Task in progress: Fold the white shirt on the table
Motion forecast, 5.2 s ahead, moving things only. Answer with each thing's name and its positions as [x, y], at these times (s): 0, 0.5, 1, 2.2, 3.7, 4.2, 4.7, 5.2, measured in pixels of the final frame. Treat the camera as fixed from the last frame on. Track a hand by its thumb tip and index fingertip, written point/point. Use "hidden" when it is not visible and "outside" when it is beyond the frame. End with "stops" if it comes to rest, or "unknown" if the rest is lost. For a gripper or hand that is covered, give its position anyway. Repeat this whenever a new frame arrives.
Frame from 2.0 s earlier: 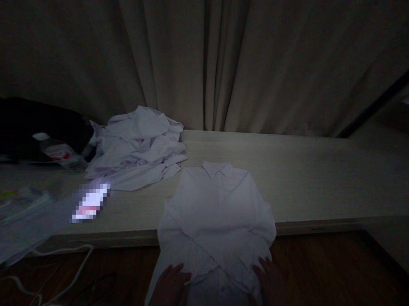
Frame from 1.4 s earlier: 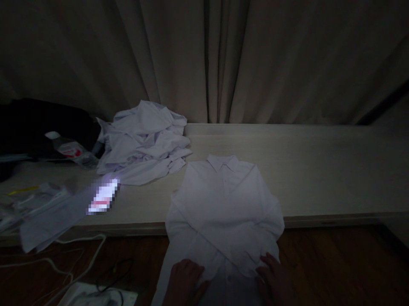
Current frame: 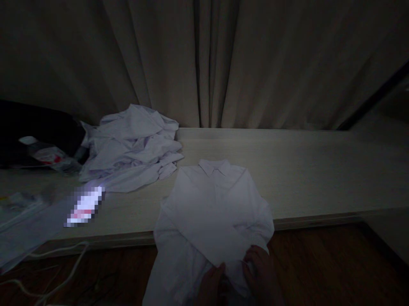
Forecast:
left hand: [224, 261]/[227, 275] [232, 268]/[232, 263] [227, 264]/[226, 265] [225, 256]/[236, 258] [233, 266]/[233, 259] [228, 258]/[232, 256] [232, 251]/[240, 249] [231, 252]/[234, 249]
right hand: [246, 264]/[245, 262] [242, 269]/[239, 262] [246, 271]/[240, 270] unknown

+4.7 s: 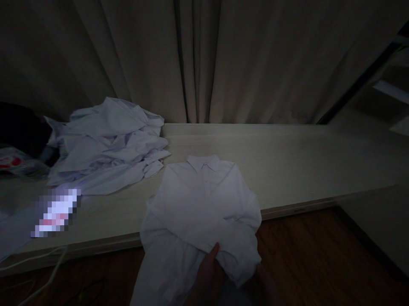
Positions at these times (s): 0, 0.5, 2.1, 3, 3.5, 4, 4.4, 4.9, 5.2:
white collared shirt: [201, 228] [201, 229] [203, 227] [205, 227] [205, 227] [207, 233] [207, 233] [207, 236] [207, 236]
left hand: [222, 243]/[229, 241] [221, 244]/[224, 242] [178, 221]/[180, 216] [180, 222]/[173, 212] [176, 220]/[172, 213] [153, 268]/[152, 273] [154, 280]/[153, 285] [160, 274]/[159, 284] [158, 269]/[158, 281]
right hand: [259, 260]/[244, 253] [245, 261]/[249, 250] [254, 264]/[251, 262] [252, 263]/[255, 272] [252, 264]/[255, 273] [263, 257]/[264, 254] [193, 300]/[189, 296] outside/[179, 297] [184, 297]/[181, 298]

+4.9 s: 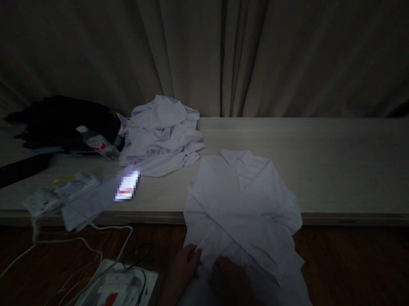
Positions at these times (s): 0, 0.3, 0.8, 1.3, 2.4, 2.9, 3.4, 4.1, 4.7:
left hand: [202, 248]/[201, 257] [201, 244]/[200, 254] [205, 251]/[203, 261] [214, 257]/[216, 270] [206, 245]/[203, 249] [200, 243]/[200, 239] stops
right hand: [218, 282]/[216, 272] [221, 274]/[218, 274] [220, 270]/[217, 274] [221, 264]/[220, 268] [223, 265]/[225, 270] [220, 270]/[221, 275] [215, 268]/[219, 269] [214, 262]/[210, 247] [220, 271]/[214, 245]

